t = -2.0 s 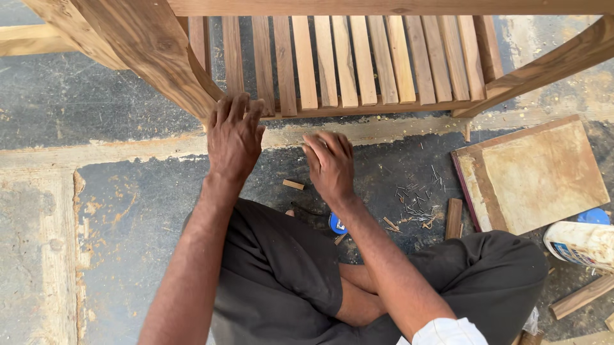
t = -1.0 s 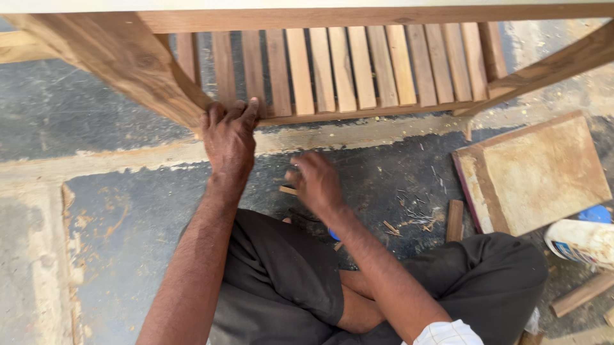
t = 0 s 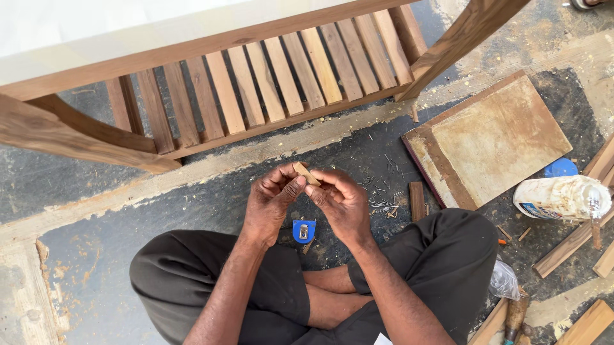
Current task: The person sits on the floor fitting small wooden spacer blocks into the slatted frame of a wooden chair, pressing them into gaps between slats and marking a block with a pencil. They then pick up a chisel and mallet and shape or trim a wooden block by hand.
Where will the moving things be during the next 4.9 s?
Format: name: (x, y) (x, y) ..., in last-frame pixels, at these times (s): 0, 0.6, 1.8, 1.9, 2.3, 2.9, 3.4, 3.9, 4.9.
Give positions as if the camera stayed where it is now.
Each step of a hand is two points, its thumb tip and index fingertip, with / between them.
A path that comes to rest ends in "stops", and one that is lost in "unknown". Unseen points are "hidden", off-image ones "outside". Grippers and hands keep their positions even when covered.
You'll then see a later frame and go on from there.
small thin wooden spacer block: (306, 174) (399, 91) (383, 95) (386, 99) (366, 98) (365, 96) (383, 97) stops
left hand: (301, 179)/(305, 167) (362, 118)/(357, 96) (355, 100)/(368, 87) (356, 99)/(368, 84) (353, 101)/(369, 82) (352, 100)/(372, 81) (347, 103)/(365, 83) (346, 104)/(360, 86) (336, 98)/(361, 89)
right hand: (311, 193)/(312, 176) (400, 96)/(399, 89) (389, 97)/(389, 95) (389, 104)/(388, 100) (373, 102)/(369, 98) (368, 96)/(367, 100) (390, 101)/(388, 100) (392, 101)/(390, 101) (386, 98)/(383, 103)

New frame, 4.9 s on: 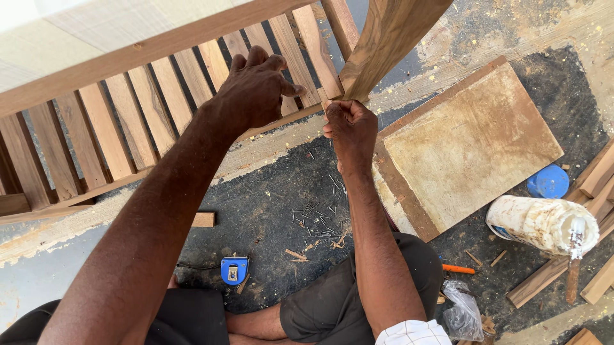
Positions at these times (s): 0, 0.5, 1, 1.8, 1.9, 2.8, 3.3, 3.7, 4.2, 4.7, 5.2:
small thin wooden spacer block: (324, 101) (308, 113) (303, 109) (300, 106) (299, 106) (306, 118) (299, 103) (301, 105) (299, 104) (323, 95) (317, 99)
right hand: (330, 103)/(328, 108) (316, 118)/(315, 118) (309, 112)/(308, 115) (305, 110)/(304, 114) (304, 108)/(303, 114) (310, 122)/(311, 120) (295, 117)/(300, 107) (297, 117)/(305, 104) (306, 110)/(306, 109) (330, 99)/(328, 97) (325, 105)/(327, 105)

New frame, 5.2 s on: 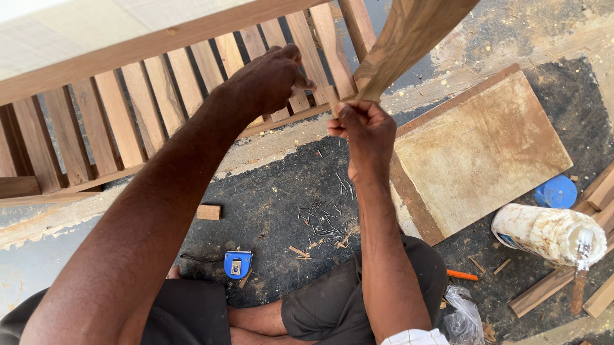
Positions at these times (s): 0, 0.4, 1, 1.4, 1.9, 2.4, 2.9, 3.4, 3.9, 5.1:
small thin wooden spacer block: (333, 100) (315, 104) (327, 115) (299, 120) (297, 121) (290, 114) (289, 112) (291, 115) (273, 124) (266, 120)
left hand: (291, 96)/(315, 87) (291, 94)/(317, 85) (297, 92)/(317, 85) (284, 131)/(274, 86) (281, 125)/(274, 100) (278, 129)/(272, 99) (279, 131)/(271, 101) (271, 124)/(271, 102) (256, 135)/(252, 97) (260, 136)/(249, 94)
right hand: (341, 106)/(341, 106) (322, 109)/(321, 110) (338, 120)/(340, 121) (307, 126)/(306, 122) (305, 127)/(304, 124) (296, 120)/(297, 120) (296, 118)/(297, 119) (298, 121)/(299, 123) (280, 131)/(279, 129) (272, 128)/(278, 129)

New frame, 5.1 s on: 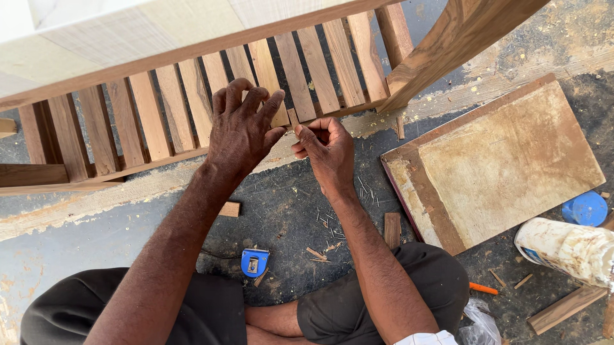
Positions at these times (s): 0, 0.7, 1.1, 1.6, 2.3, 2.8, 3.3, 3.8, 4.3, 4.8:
small thin wooden spacer block: (294, 120) (293, 119) (294, 119) (294, 119) (281, 127) (283, 127) (278, 127) stops
left hand: (285, 135)/(278, 93) (283, 137)/(276, 101) (284, 136)/(276, 110) (278, 135)/(276, 110) (248, 115)/(283, 109) (249, 115)/(286, 108) (252, 116)/(286, 106) (255, 118)/(287, 108) (254, 134)/(286, 108) (260, 120)/(285, 105)
right hand: (300, 128)/(304, 129) (300, 127)/(306, 129) (301, 127)/(306, 129) (300, 127)/(305, 128) (286, 141)/(287, 135) (286, 138)/(287, 133) (284, 138)/(284, 134) (281, 132)/(282, 132) stops

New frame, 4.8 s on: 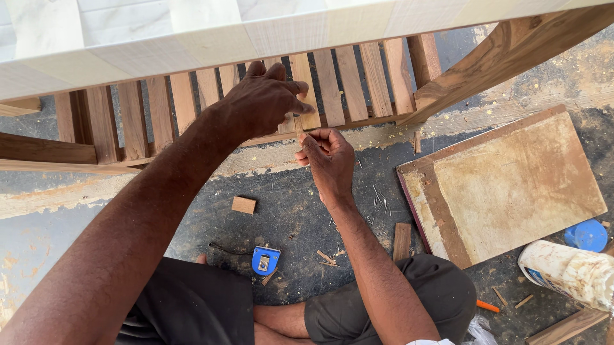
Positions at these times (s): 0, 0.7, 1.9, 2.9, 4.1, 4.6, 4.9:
small thin wooden spacer block: (299, 128) (267, 156) (283, 136) (289, 124) (291, 130) (282, 141) (270, 133)
left hand: (281, 124)/(308, 113) (296, 110)/(320, 95) (298, 114)/(323, 88) (280, 79)/(260, 88) (282, 109)/(277, 96) stops
right hand: (303, 136)/(305, 136) (273, 160)/(286, 129) (280, 145)/(282, 119) (289, 141)/(292, 119) (286, 138)/(293, 119) (280, 156)/(284, 139) (267, 150)/(270, 131)

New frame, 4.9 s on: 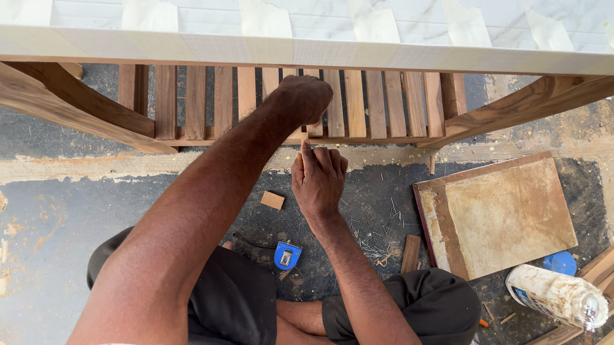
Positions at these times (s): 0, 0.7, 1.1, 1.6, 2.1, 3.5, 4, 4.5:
small thin wooden spacer block: (304, 141) (305, 137) (303, 134) (299, 133) (302, 133) (279, 142) (286, 139) (286, 136)
left hand: (310, 123)/(312, 111) (301, 133)/(311, 119) (302, 132)/(313, 117) (301, 131)/(313, 118) (298, 127)/(316, 116) (301, 123)/(320, 117) (304, 121)/(321, 116) (271, 123)/(266, 104)
right hand: (298, 155)/(304, 139) (299, 149)/(304, 132) (281, 163)/(278, 139) (299, 156)/(299, 132) (301, 154)/(303, 135) (277, 147)/(284, 133) (290, 154)/(290, 130) (288, 151)/(290, 130)

